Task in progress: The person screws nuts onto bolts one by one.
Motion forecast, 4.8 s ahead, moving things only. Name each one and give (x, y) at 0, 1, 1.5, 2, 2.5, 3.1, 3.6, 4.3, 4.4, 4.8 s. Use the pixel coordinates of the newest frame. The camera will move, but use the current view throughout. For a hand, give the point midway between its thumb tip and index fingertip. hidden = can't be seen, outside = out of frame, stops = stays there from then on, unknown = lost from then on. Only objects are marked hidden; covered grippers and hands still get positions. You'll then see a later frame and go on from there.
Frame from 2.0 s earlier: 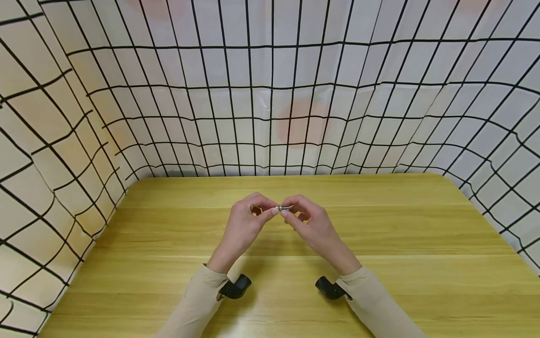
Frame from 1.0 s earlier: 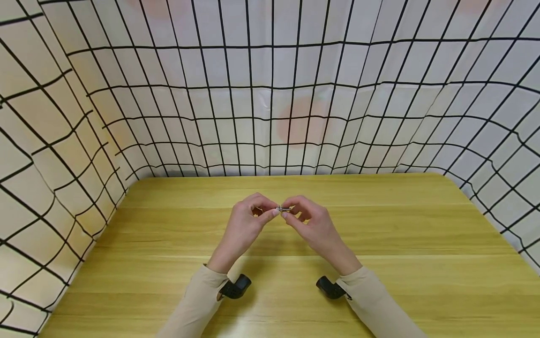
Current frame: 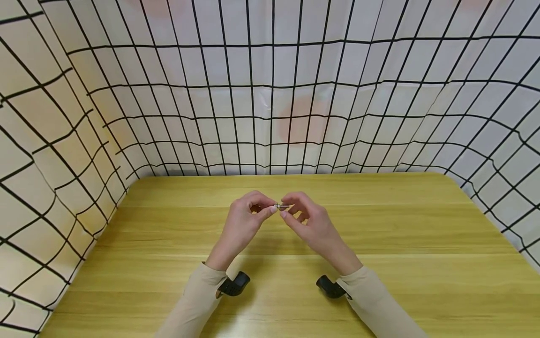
silver metal bolt: (280, 207) (279, 209) (282, 209) (279, 208) (281, 206) (281, 206) (280, 209) (281, 214) (281, 215) (280, 219)
small silver nut: (279, 207) (282, 209) (281, 209) (281, 208) (277, 206) (277, 206) (276, 208) (277, 213) (278, 215) (276, 219)
left hand: (287, 207) (290, 209) (289, 208) (290, 209) (287, 206) (287, 206) (287, 209) (286, 212) (287, 213) (285, 219)
right hand: (291, 208) (292, 211) (291, 210) (291, 212) (295, 207) (295, 208) (295, 210) (296, 214) (296, 215) (294, 218)

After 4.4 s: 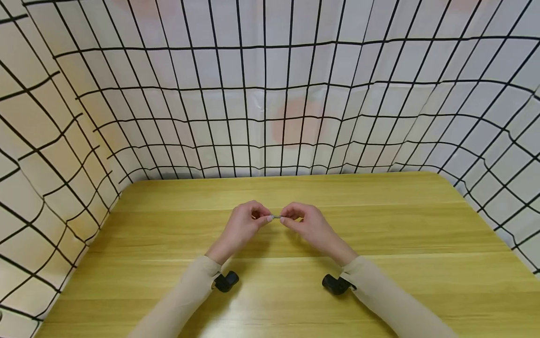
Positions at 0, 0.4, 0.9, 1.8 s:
silver metal bolt: (276, 217) (275, 221) (276, 228) (274, 228)
small silver nut: (273, 217) (271, 221) (272, 228) (270, 229)
left hand: (282, 215) (281, 221) (282, 227) (280, 229)

